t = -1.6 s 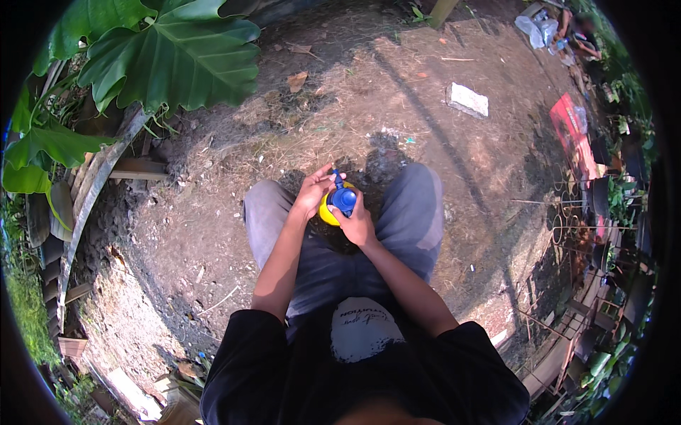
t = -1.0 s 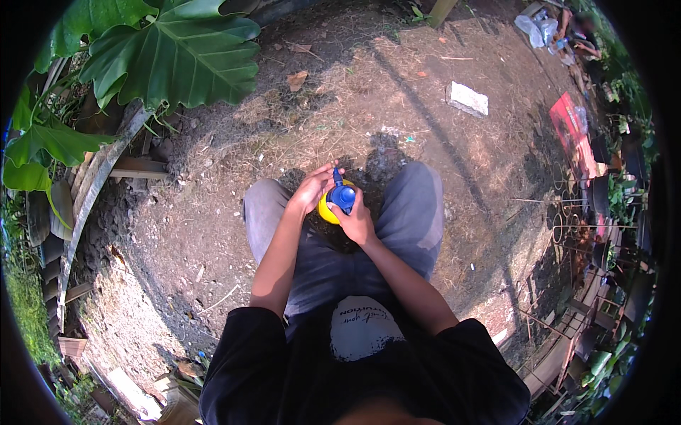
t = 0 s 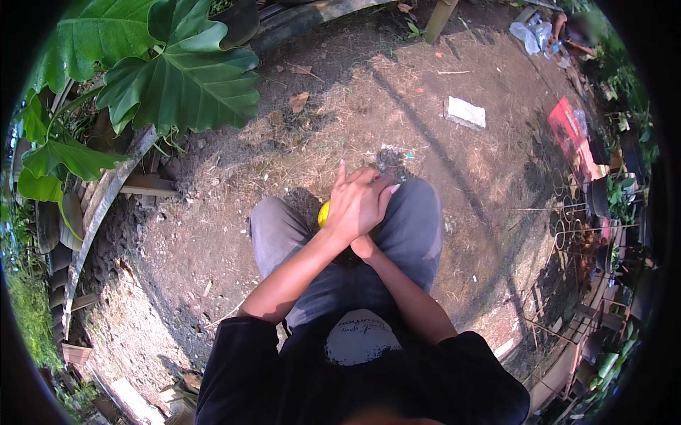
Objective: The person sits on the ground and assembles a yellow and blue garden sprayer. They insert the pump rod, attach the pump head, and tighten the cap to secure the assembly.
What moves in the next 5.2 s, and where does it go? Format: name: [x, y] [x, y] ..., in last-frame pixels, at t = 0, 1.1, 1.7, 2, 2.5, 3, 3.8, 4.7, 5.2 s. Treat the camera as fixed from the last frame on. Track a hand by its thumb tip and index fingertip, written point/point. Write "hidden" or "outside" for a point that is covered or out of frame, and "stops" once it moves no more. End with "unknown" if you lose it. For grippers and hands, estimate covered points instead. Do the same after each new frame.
yellow sprayer bottle: [326, 216] [323, 213] [324, 211] [324, 218] [341, 216] [359, 215] hidden [331, 214] [323, 219]
blue sprayer pump head: hidden [334, 205] [335, 197] [335, 195] [334, 190] hidden hidden [342, 217] [346, 216]
left hand: [392, 189]/[388, 182] [367, 208]/[358, 190] [368, 198]/[365, 187] [378, 192]/[370, 175] [372, 180]/[369, 180] [365, 187]/[360, 180] [373, 178]/[365, 182] [349, 241]/[329, 204] [363, 231]/[334, 204]
right hand: [344, 224]/[341, 217] [340, 230]/[336, 221] [341, 226]/[342, 212] [344, 233]/[346, 215] [342, 224]/[347, 201] stops

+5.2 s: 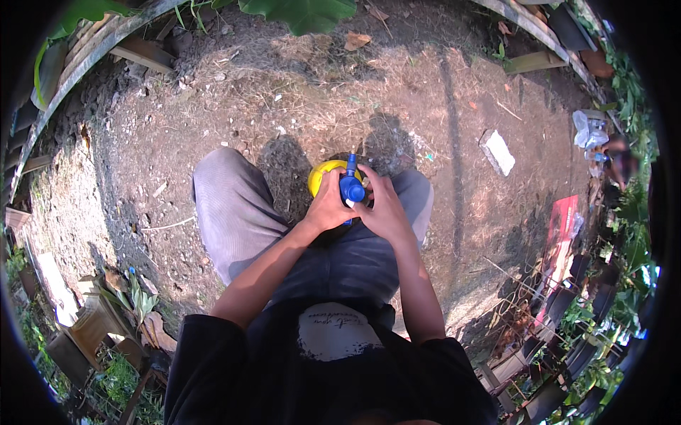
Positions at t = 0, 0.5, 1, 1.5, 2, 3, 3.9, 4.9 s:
blue sprayer pump head: [352, 189] [345, 187] [349, 185] [357, 186] [359, 186] [365, 197] [361, 186] [355, 185]
left hand: [361, 213]/[344, 167] [361, 202]/[347, 173] [363, 210]/[349, 168] [371, 211]/[355, 172] [371, 204]/[360, 172] [366, 227]/[365, 190] [369, 217]/[360, 172] [363, 209]/[351, 167]
right hand: [351, 204]/[358, 175] [366, 174]/[378, 185] [389, 182]/[363, 150] [365, 190]/[355, 158] [368, 184]/[355, 166] [371, 198]/[364, 174] [393, 192]/[378, 167] [384, 188]/[364, 177]

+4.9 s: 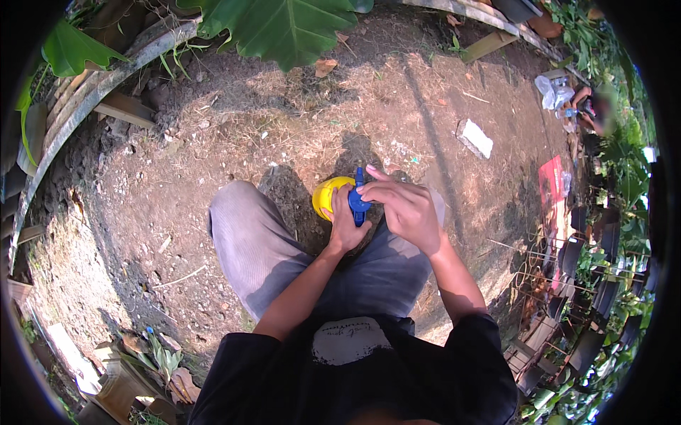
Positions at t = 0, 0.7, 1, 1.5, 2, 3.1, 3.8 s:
left hand: [369, 222]/[349, 186] [376, 225]/[353, 192] [369, 217]/[347, 182] [373, 215]/[348, 181] [370, 221]/[348, 186] [372, 223]/[354, 186] [332, 238]/[340, 187]
right hand: [390, 194]/[371, 189] [363, 196]/[357, 182] [392, 186]/[374, 173] [379, 187]/[365, 175] [387, 189]/[370, 183] [364, 199]/[355, 198] [352, 209]/[380, 182]

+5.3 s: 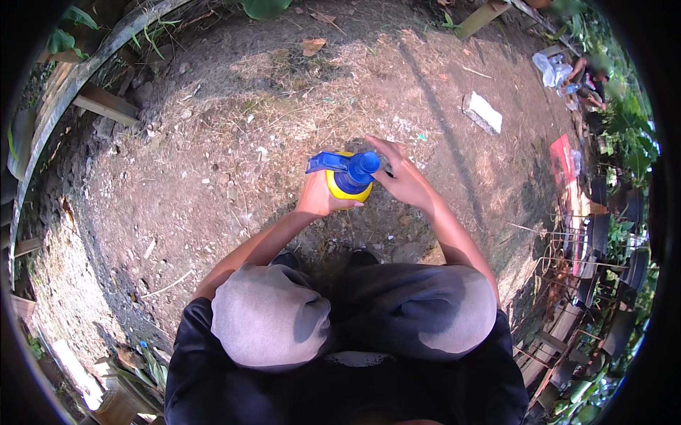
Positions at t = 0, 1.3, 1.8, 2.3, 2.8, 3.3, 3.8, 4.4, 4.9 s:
blue sprayer pump head: [356, 172] [358, 171] [366, 171] [452, 128] [412, 149] [395, 152] [426, 139] [411, 148] [395, 152]
translucent white dip tube: hidden hidden hidden [390, 124] [359, 157] [350, 171] [291, 169] [315, 174] [332, 193]
left hand: [360, 209]/[347, 155] [346, 211]/[325, 160] [348, 210]/[323, 161] [349, 147]/[355, 119] [344, 165]/[357, 181] [367, 164]/[359, 182] [280, 171]/[281, 172] [328, 162]/[345, 161] [345, 174]/[364, 175]
right hand: [370, 173]/[366, 140] [426, 142]/[429, 122] [379, 195]/[360, 153] [468, 129]/[457, 121] [436, 144]/[421, 150] [417, 145]/[406, 146] [447, 139]/[440, 135] [435, 142]/[418, 144] [419, 143]/[399, 147]

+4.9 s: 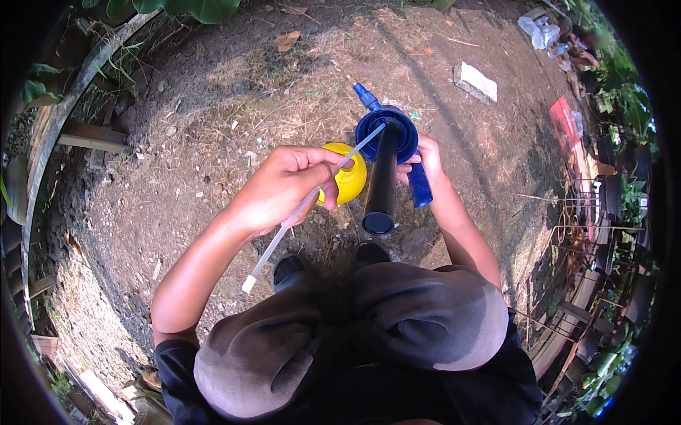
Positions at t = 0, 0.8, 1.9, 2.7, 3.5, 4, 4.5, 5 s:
blue sprayer pump head: [386, 135] [388, 138] [382, 132] [298, 92] [236, 99] [208, 119] [231, 126] [233, 121]
translucent white dip tube: [317, 191] [319, 203] [306, 178] [305, 176] [274, 158] [285, 142] [381, 119] [380, 129]
left hand: [327, 168]/[349, 166] [338, 173]/[352, 151] [331, 149]/[349, 142] [295, 115]/[305, 124] [239, 117]/[254, 120] [240, 121]/[241, 124] [257, 145]/[253, 145] [256, 141]/[255, 142]
right hand: [411, 123]/[389, 129] [404, 134]/[386, 130] [410, 120]/[394, 130] [347, 173]/[342, 178] [310, 205]/[296, 202] [326, 181]/[318, 193] [446, 120]/[437, 119] [455, 159]/[447, 148]

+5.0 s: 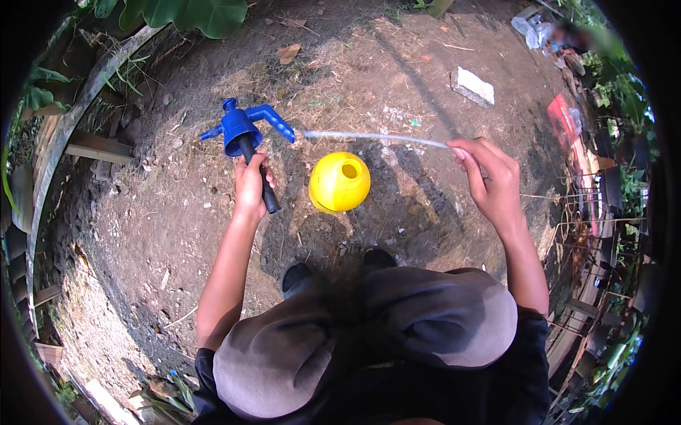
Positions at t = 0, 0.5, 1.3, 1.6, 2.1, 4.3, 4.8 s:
blue sprayer pump head: [239, 133] [238, 118] [249, 120] [252, 121] [250, 121] [243, 107] [267, 106]
translucent white dip tube: [381, 136] [372, 107] [317, 135] [314, 151] [322, 149] [300, 153] [313, 157]
left hand: [262, 152]/[261, 153] [253, 135]/[260, 139] [258, 120]/[269, 133] [261, 123]/[268, 135] [251, 118]/[266, 137] [283, 120]/[275, 121] [305, 129]/[291, 124]
right hand: [453, 160]/[444, 150] [446, 155]/[434, 148] [385, 184]/[378, 195] [385, 191]/[379, 202] [384, 184]/[379, 196] [334, 190]/[322, 188] [331, 174]/[326, 172]

